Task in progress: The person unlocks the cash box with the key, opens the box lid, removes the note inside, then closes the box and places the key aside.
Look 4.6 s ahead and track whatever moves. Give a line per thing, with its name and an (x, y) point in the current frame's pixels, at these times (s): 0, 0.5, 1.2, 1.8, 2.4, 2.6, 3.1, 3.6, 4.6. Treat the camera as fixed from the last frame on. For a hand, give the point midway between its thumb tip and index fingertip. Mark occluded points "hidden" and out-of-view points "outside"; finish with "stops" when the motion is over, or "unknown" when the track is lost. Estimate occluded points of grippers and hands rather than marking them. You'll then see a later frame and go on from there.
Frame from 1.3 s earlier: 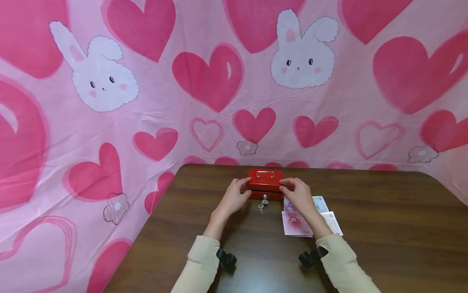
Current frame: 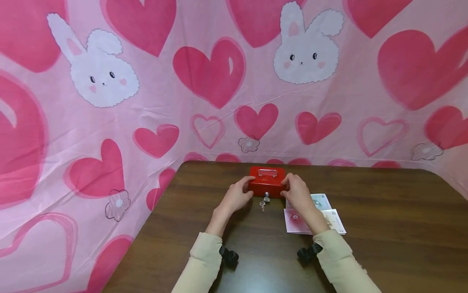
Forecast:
right hand: (283, 189) (284, 190) (283, 188) (282, 183) (282, 184) (281, 183) (270, 195) (266, 202) (264, 200)

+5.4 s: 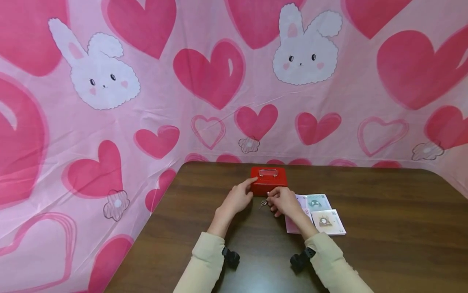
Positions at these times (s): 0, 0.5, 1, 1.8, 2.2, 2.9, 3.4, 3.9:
right hand: (268, 200) (283, 185) (281, 191) (271, 202) (269, 200) stops

